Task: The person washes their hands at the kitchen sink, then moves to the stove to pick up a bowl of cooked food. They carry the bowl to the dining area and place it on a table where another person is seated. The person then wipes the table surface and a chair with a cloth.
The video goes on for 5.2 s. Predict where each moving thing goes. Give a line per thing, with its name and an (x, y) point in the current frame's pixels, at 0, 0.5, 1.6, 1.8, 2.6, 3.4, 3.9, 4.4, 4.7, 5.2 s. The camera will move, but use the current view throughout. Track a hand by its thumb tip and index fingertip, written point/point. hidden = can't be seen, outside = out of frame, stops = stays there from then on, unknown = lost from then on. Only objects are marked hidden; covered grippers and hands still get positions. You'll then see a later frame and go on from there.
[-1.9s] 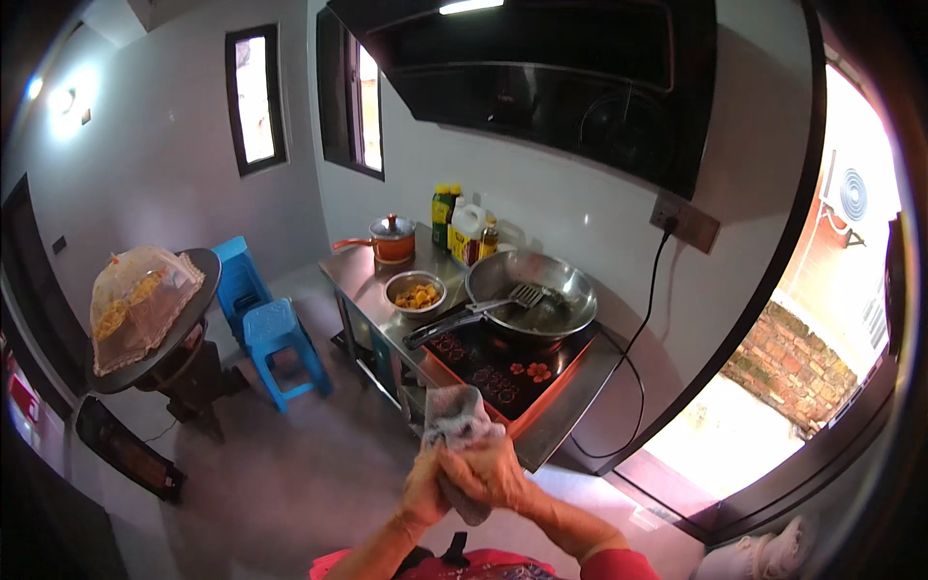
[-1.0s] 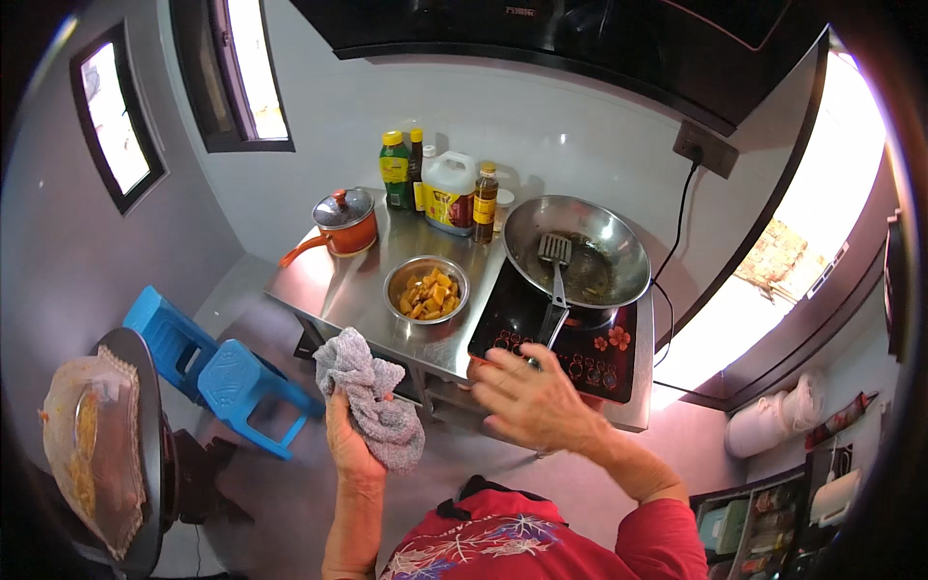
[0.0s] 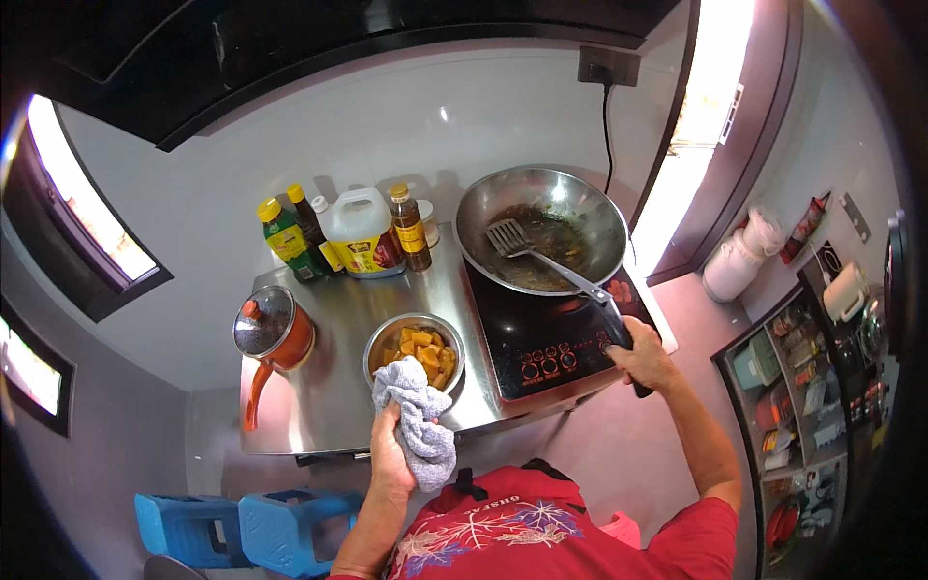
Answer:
gray cloth: (416, 420) (384, 424) (375, 364) (373, 365) (360, 365) (354, 361) (357, 398) (436, 464) (489, 483) (497, 394)
left hand: (391, 396)/(410, 391) (368, 405)/(378, 392) (351, 356)/(360, 357) (351, 357)/(361, 351) (342, 365)/(351, 361) (335, 357)/(342, 349) (313, 384)/(340, 362) (371, 444)/(385, 428) (384, 404)/(369, 397) (391, 380)/(384, 371)
right hand: (612, 348)/(616, 340) (635, 233)/(648, 192) unknown

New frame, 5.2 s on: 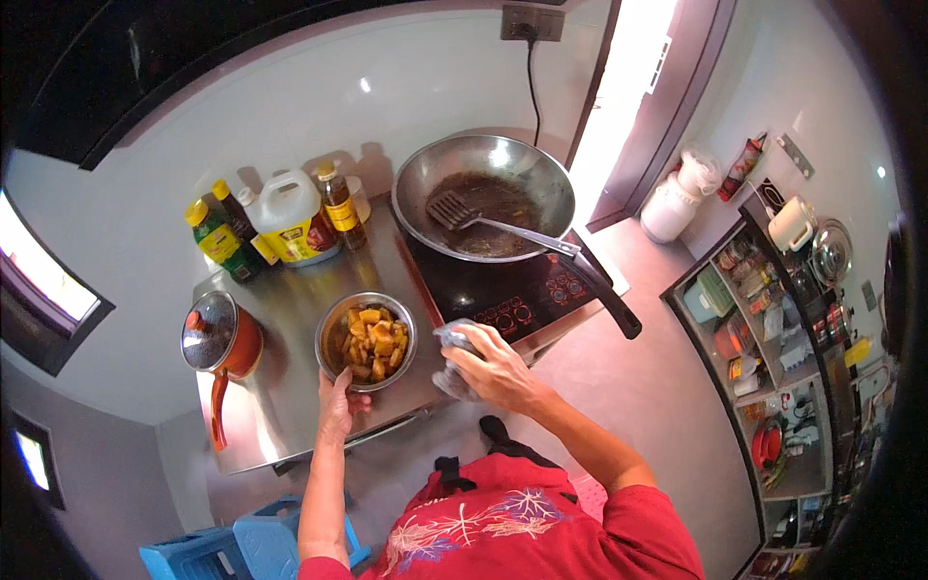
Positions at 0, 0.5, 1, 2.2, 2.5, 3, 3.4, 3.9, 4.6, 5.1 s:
gray cloth: (457, 362) (505, 310) (629, 319) (372, 491) (354, 578) outside outside outside outside hidden
steel bowl of cooked pumpkin chunks: (367, 341) (362, 345) (362, 351) outside outside outside outside outside outside hidden
left hand: (347, 368)/(338, 360) (338, 376)/(328, 364) (353, 391)/(329, 382) outside outside outside outside outside outside unknown
right hand: (463, 369)/(450, 351) (506, 305)/(497, 287) (625, 305)/(631, 301) (350, 494)/(341, 498) outside outside outside outside outside unknown

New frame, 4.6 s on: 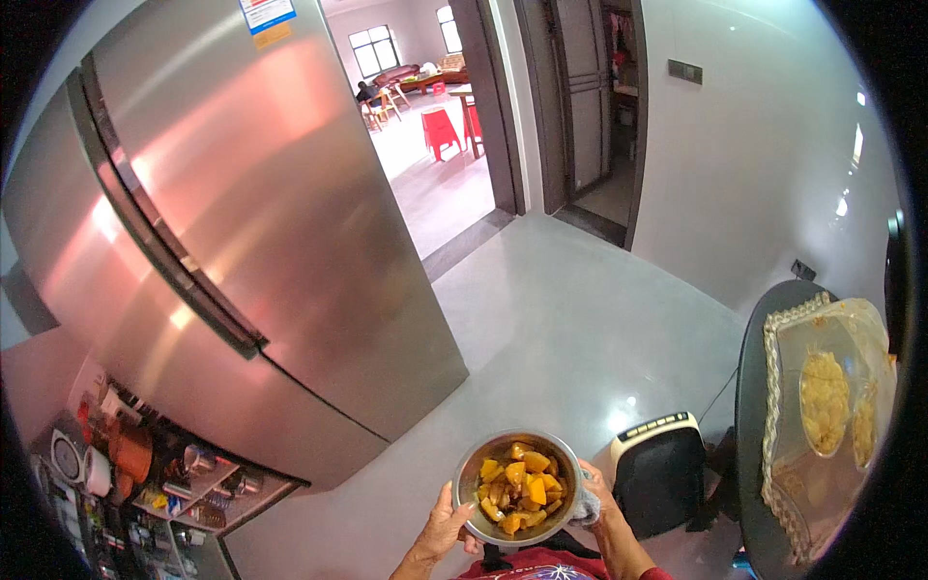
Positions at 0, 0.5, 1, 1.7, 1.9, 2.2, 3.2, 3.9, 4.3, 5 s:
gray cloth: (586, 505) (594, 378) (611, 295) (574, 209) (560, 172) (547, 150) (457, 110) (429, 106) (423, 100) (425, 99)
steel bowl of cooked pumpkin chunks: (518, 487) (535, 352) (565, 274) (537, 197) (526, 164) (515, 142) (438, 109) (414, 104) stops
left hand: (474, 505)/(467, 479) (500, 356)/(490, 340) (540, 269)/(531, 265) (523, 188)/(515, 188) (513, 160)/(505, 162) (504, 133)/(496, 137) (429, 107)/(427, 109) (404, 100)/(405, 103) stops
right hand: (569, 474)/(560, 459) (579, 346)/(571, 339) (598, 274)/(590, 273) (560, 198)/(553, 201) (547, 164)/(541, 166) (533, 145)/(528, 148) (451, 106)/(447, 111) (425, 103)/(423, 107) stops

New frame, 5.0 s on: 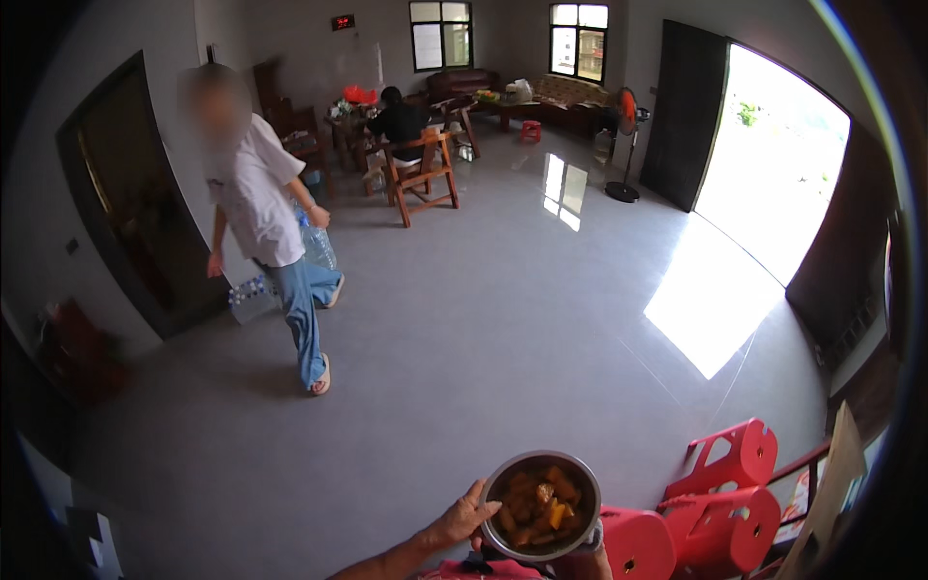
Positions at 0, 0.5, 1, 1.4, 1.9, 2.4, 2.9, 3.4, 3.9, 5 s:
gray cloth: (594, 539) (588, 344) (588, 246) (567, 190) (567, 163) (542, 134) (512, 119) (488, 109) (453, 109) (413, 105)
steel bowl of cooked pumpkin chunks: (541, 505) (539, 293) (554, 206) (538, 162) (542, 140) (522, 120) (512, 110) (475, 103) (440, 104) (403, 113)
left hand: (499, 505)/(501, 487) (512, 295)/(511, 292) (535, 209)/(536, 210) (524, 162)/(523, 164) (531, 142)/(533, 145) (513, 121)/(510, 123) (504, 110)/(503, 113) (472, 106)/(468, 108) (441, 106)/(437, 109) (410, 119)/(409, 121)
right hand: (576, 497)/(564, 485) (572, 315)/(561, 315) (574, 226)/(567, 230) (552, 177)/(546, 182) (559, 158)/(555, 163) (532, 128)/(527, 133) (520, 117)/(515, 122) (482, 108)/(477, 109) (449, 109)/(447, 111) (409, 105)/(409, 108)

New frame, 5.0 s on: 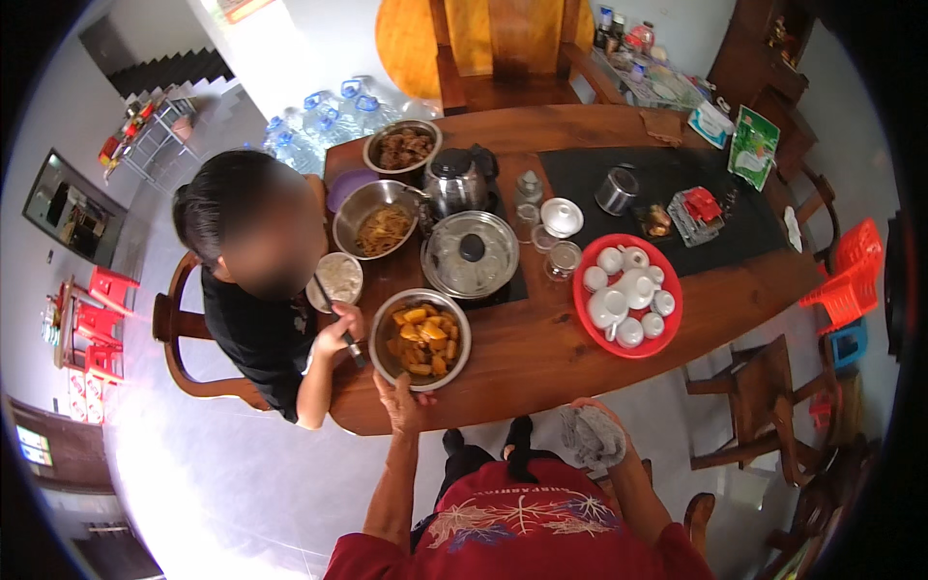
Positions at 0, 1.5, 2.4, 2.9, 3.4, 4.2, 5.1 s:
gray cloth: (592, 435) (634, 434) (741, 407) (782, 386) (808, 374) (802, 367) (800, 485)
left hand: (405, 374)/(393, 362) (632, 393)/(626, 407) (704, 336)/(695, 358) (779, 387)/(776, 375) (769, 329)/(765, 344) (803, 366)/(798, 361) (805, 447)/(798, 453)
right hand: (598, 410)/(579, 407) (643, 439)/(654, 407) (765, 404)/(765, 401) (789, 382)/(786, 377) (827, 380)/(822, 371) (808, 366)/(809, 355) (794, 482)/(802, 480)

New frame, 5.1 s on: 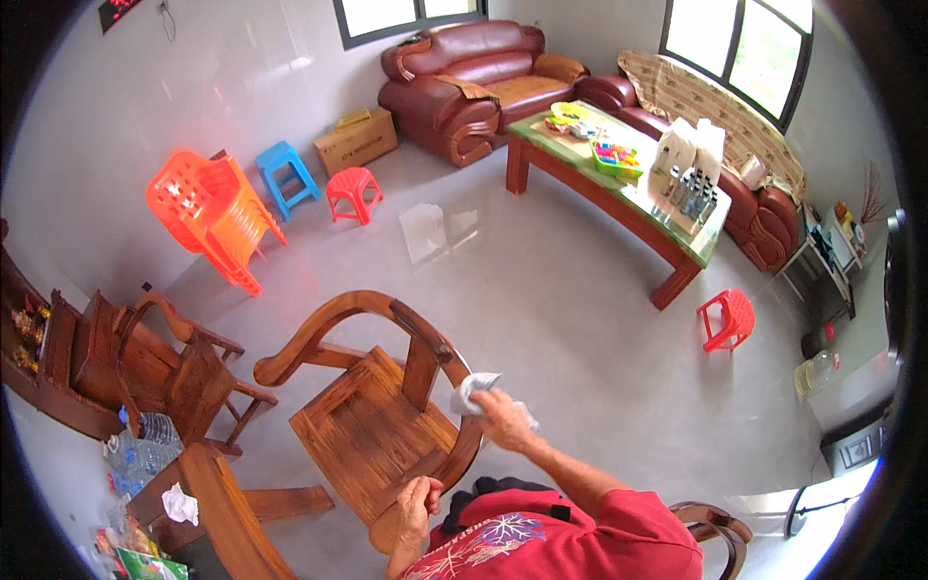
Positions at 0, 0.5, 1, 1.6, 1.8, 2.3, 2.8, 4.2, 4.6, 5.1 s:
gray cloth: (483, 396) (451, 360) (469, 339) (411, 333) (483, 289) (448, 247) (417, 198) (365, 131) (376, 96) (349, 117)
left hand: (423, 479)/(438, 487) (450, 452)/(439, 448) (500, 423)/(452, 418) (486, 417)/(470, 424) (452, 365)/(438, 374) (411, 280)/(405, 291) (380, 222)/(382, 231) (356, 141)/(360, 143) (353, 117)/(357, 120) (347, 127)/(352, 127)
right hand: (481, 420)/(474, 399) (464, 379)/(451, 368) (470, 337)/(452, 332) (431, 339)/(408, 335) (467, 293)/(452, 299) (442, 247)/(431, 254) (423, 196)/(412, 200) (362, 119)/(354, 121) (378, 95)/(372, 95) (344, 105)/(342, 110)

